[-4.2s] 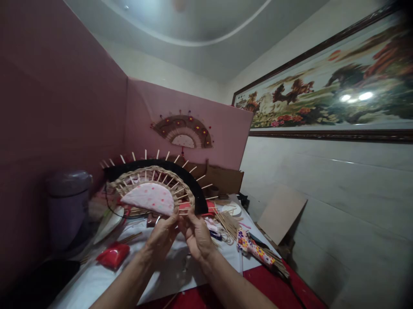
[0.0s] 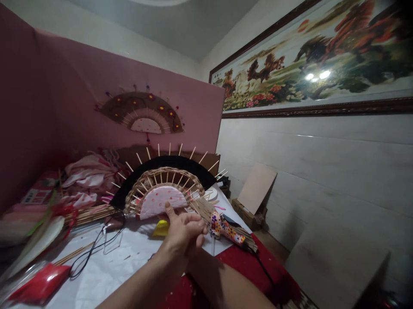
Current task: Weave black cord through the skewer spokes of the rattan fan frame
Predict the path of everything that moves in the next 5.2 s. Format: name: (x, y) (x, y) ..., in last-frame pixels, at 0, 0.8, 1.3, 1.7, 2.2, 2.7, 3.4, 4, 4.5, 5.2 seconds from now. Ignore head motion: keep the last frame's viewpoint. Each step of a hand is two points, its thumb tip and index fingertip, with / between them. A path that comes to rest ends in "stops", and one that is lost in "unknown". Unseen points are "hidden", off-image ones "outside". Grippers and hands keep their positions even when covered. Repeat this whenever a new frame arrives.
rattan fan frame with skewer spokes: (165, 187) (166, 187) (165, 187) (166, 187) (162, 186) (163, 188) (163, 188) (164, 188) (160, 188) (172, 182)
black cord: (89, 251) (88, 253) (85, 256) (80, 255) (79, 258) (79, 257) (80, 255) hidden hidden (77, 259)
right hand: (163, 212)/(167, 206) (170, 201)/(170, 201) (169, 204)/(169, 202) (169, 205)/(169, 202) (169, 205)/(168, 203) (166, 210)/(167, 202) (168, 207)/(169, 201) (171, 205)/(172, 199) (166, 208)/(166, 203) (180, 199)/(182, 196)

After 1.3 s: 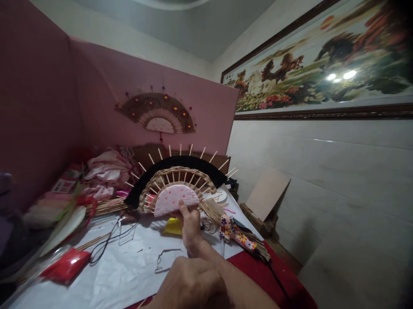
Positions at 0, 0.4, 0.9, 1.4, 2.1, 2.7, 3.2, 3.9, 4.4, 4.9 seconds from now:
rattan fan frame with skewer spokes: (177, 185) (178, 185) (175, 183) (176, 186) (176, 185) (177, 185) (174, 185) (184, 180) stops
black cord: (105, 243) (101, 242) (100, 245) (101, 244) (102, 242) hidden hidden (99, 245) (96, 246) (100, 245)
left hand: (221, 286)/(219, 299) (161, 191)/(155, 198) (166, 197)/(167, 205) (155, 175)/(158, 174) unknown
right hand: (181, 201)/(180, 199) (181, 202)/(180, 199) (180, 203)/(179, 200) (177, 207)/(178, 199) (180, 204)/(180, 199) (183, 202)/(183, 197) (178, 205)/(178, 200) (191, 197)/(193, 194) (196, 195)/(198, 194) (197, 194)/(198, 194)

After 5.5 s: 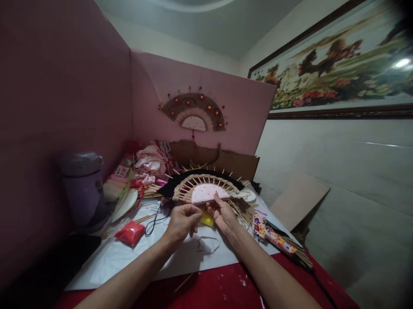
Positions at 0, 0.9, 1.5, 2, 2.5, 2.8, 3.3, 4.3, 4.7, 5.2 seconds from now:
left hand: (205, 213)/(201, 217) (200, 211)/(200, 201) (200, 214)/(201, 200) (202, 208)/(201, 203) (198, 209)/(200, 214) (201, 216)/(205, 218) (194, 200)/(189, 212) (200, 205)/(194, 220) (204, 211)/(197, 215) (199, 207)/(197, 208)
right hand: (213, 193)/(214, 198) (213, 199)/(212, 206) (207, 207)/(204, 212) (206, 206)/(206, 209) (201, 214)/(200, 212) (203, 214)/(202, 209) (221, 197)/(216, 196) (204, 210)/(200, 200) (203, 212)/(201, 198) (202, 214)/(199, 195)

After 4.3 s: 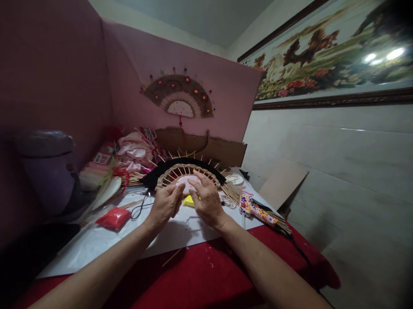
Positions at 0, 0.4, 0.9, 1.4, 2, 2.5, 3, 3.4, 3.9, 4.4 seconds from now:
left hand: (186, 184)/(181, 200) (190, 190)/(184, 195) (186, 187)/(184, 188) (175, 182)/(176, 183) (175, 179)/(174, 187) (180, 185)/(177, 184) (179, 177)/(171, 191) (185, 185)/(180, 188) (183, 181)/(177, 199) (192, 191)/(189, 198)
right hand: (191, 190)/(187, 181) (190, 193)/(188, 181) (189, 195)/(186, 176) (183, 204)/(177, 184) (180, 205)/(178, 182) (187, 197)/(182, 183) (202, 181)/(190, 180) (194, 186)/(192, 189) (208, 175)/(203, 185) (204, 179)/(193, 186)

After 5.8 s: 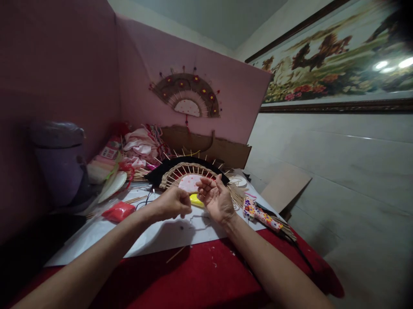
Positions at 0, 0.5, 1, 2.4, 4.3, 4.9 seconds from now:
left hand: (192, 211)/(190, 211) (190, 229)/(190, 233) (185, 243)/(194, 246) (206, 222)/(207, 228) unknown
right hand: (218, 174)/(204, 179) (225, 171)/(210, 177) (224, 170)/(212, 177) (249, 164)/(239, 165) (238, 167)/(229, 170) (213, 175)/(213, 175)

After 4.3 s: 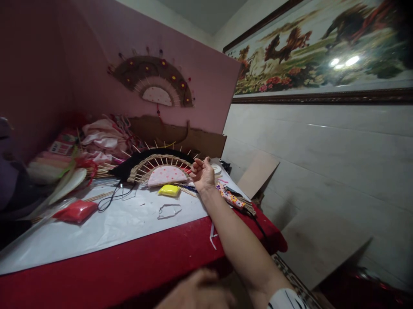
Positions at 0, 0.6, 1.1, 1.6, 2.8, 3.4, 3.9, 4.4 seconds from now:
right hand: (206, 157)/(197, 160) (179, 166)/(179, 166) (232, 290)/(231, 291) (136, 198)/(139, 200) unknown

